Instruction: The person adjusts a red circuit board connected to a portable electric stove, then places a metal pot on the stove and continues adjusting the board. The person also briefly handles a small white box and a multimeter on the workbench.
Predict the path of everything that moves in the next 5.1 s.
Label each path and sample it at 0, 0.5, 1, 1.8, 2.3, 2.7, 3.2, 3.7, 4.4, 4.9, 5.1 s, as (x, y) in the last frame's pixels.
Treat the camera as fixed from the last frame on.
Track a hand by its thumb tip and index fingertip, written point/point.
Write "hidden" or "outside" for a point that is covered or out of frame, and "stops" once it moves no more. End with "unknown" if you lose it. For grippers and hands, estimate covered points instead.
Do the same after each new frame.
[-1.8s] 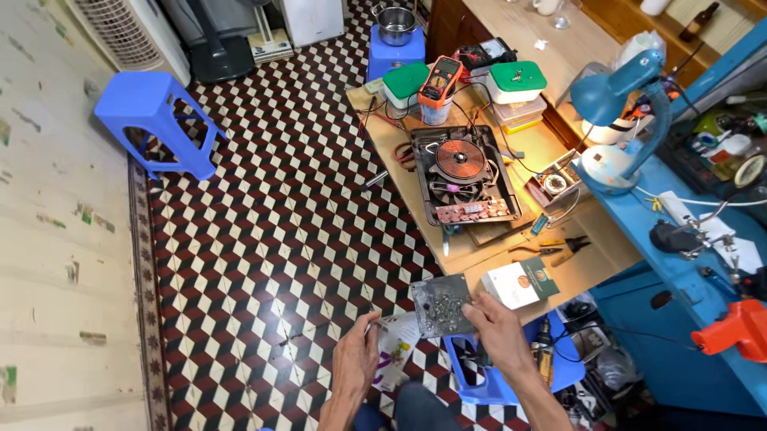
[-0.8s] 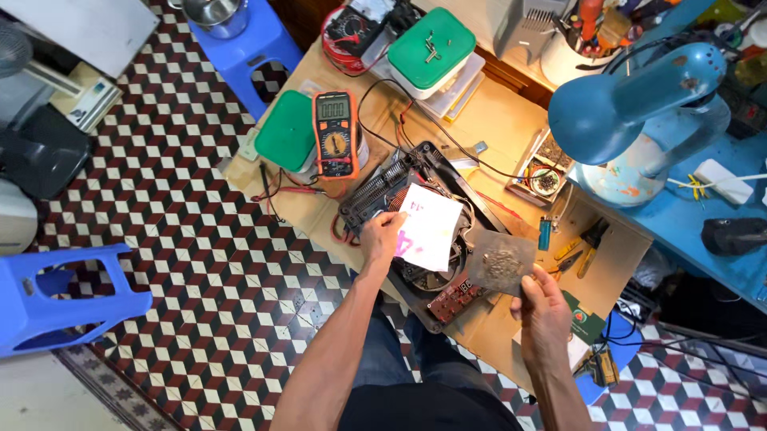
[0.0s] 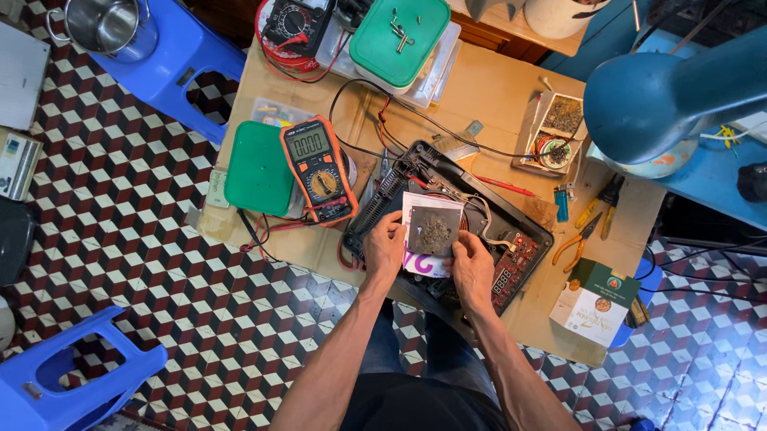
left hand: (403, 226)/(402, 215) (404, 224)/(402, 215) (402, 230)/(400, 221) (383, 250)/(379, 240) (444, 319)/(436, 321) (486, 336)/(474, 324) (477, 324)/(476, 322) (478, 315)/(476, 317) stops
right hand: (456, 244)/(453, 236) (452, 248)/(459, 237) (453, 250)/(457, 236) (502, 296)/(500, 287) (567, 308)/(574, 286) (576, 290)/(579, 265) (583, 289)/(581, 265) (579, 296)/(572, 274) (558, 306)/(546, 284) (576, 260)/(565, 236) (569, 258)/(557, 232)

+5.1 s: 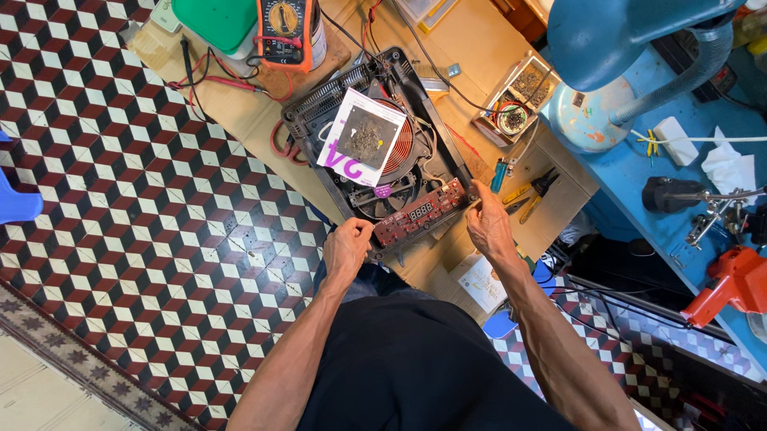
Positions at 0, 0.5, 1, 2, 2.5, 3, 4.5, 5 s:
left hand: (371, 227)/(370, 231) (369, 226)/(367, 227) (405, 253)/(388, 215) (417, 246)/(410, 207) (425, 242)/(422, 202) (423, 240)/(423, 202) stops
right hand: (476, 207)/(475, 179) (473, 209)/(472, 182) (478, 223)/(477, 197) (468, 241)/(469, 216) (462, 246)/(464, 220) (479, 201)/(488, 187) (479, 205)/(484, 190) (461, 229)/(460, 216)

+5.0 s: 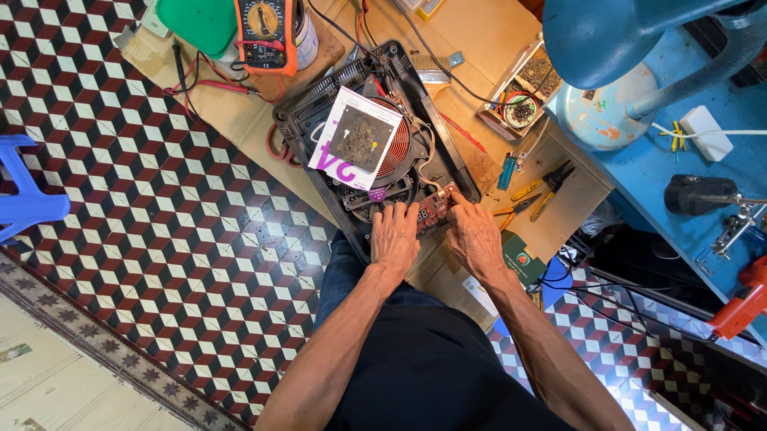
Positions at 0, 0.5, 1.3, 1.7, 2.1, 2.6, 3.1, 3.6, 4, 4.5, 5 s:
red circuit board with display: (424, 214) (424, 217) (414, 227) stops
left hand: (415, 241)/(416, 206) (414, 238)/(416, 209) (380, 270)/(362, 235) (382, 266)/(370, 231) (389, 269)/(377, 232) (394, 268)/(385, 230) (388, 272)/(389, 241) stops
right hand: (456, 233)/(455, 220) (459, 229)/(452, 213) (457, 250)/(458, 226) stops

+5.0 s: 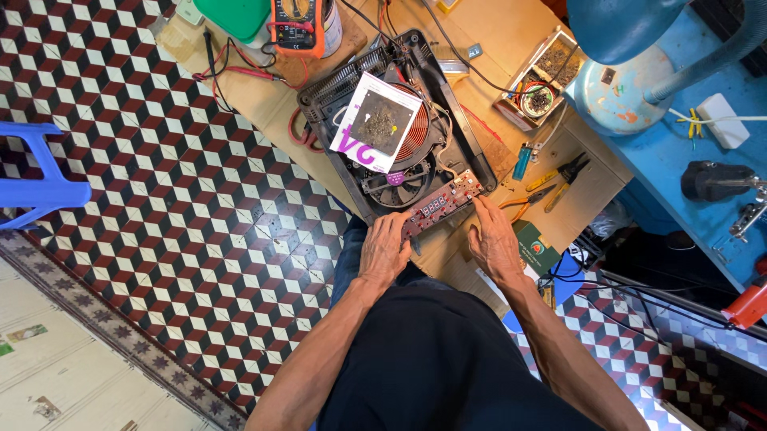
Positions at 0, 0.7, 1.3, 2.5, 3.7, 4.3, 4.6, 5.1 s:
right hand: (475, 229)/(476, 198) (475, 229)/(472, 196) (474, 232)/(472, 198) (478, 234)/(473, 200) (476, 235)/(478, 198) (475, 236)/(480, 198) (475, 242)/(483, 204) (474, 255)/(482, 217)

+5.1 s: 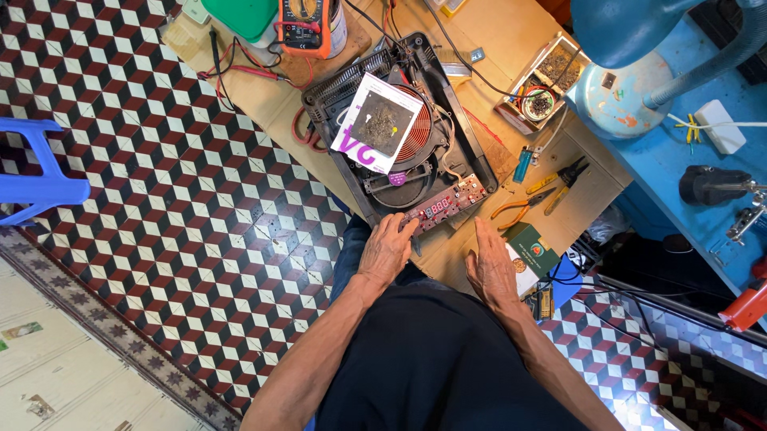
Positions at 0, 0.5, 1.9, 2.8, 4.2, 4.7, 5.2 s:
right hand: (474, 255)/(482, 218) (476, 256)/(484, 218) (488, 213)/(493, 180) (481, 214)/(475, 179) stops

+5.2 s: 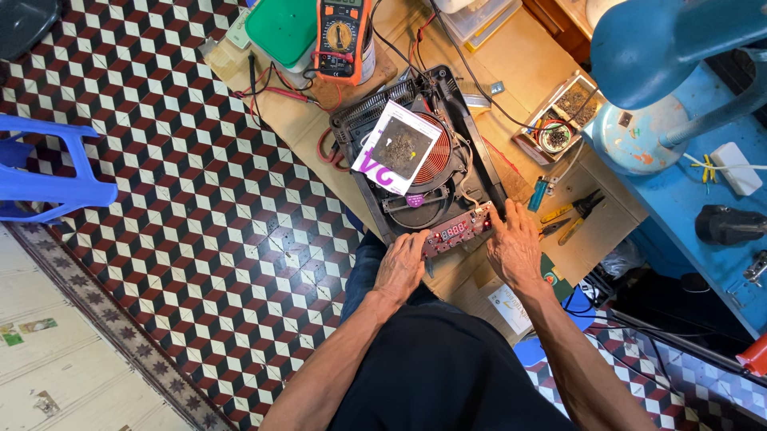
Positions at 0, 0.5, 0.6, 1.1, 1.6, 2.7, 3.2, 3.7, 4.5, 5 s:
left hand: (421, 265)/(426, 231) (421, 265)/(426, 231) (421, 264)/(425, 231) (421, 264)/(426, 231) (421, 264)/(426, 231) (421, 266)/(423, 231) (385, 251)/(384, 237) (312, 224)/(307, 227) (305, 187)/(305, 189) (342, 138)/(340, 144)
right hand: (494, 237)/(494, 205) (494, 237)/(494, 205) (494, 238)/(494, 206) (494, 237)/(493, 207) (499, 243)/(492, 207) (498, 277)/(511, 246) (468, 288)/(474, 276) (421, 292)/(416, 305) (422, 314)/(411, 320) (374, 324)/(361, 327)

